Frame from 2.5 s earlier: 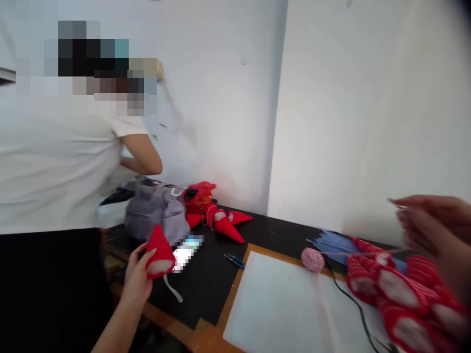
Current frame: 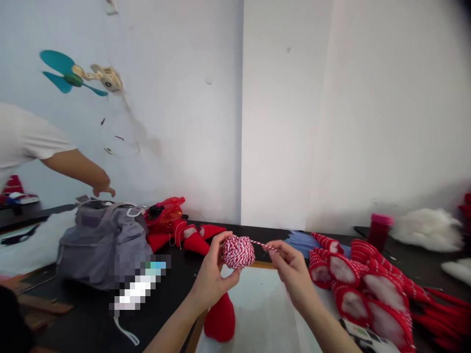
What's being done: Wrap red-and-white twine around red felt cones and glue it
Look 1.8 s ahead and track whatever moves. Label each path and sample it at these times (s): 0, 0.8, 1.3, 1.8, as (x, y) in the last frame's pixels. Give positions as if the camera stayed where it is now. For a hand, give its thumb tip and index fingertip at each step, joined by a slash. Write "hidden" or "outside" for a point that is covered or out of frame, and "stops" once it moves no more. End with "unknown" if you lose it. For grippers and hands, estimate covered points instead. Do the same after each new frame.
red-and-white twine ball: (238, 252) (240, 277) (216, 258) (226, 251)
left hand: (240, 268)/(232, 236) (233, 293)/(236, 279) (216, 277)/(215, 248) (219, 250)/(232, 248)
right hand: (269, 249)/(266, 248) (297, 233)/(293, 232) (298, 238)/(295, 236) (259, 263)/(255, 253)

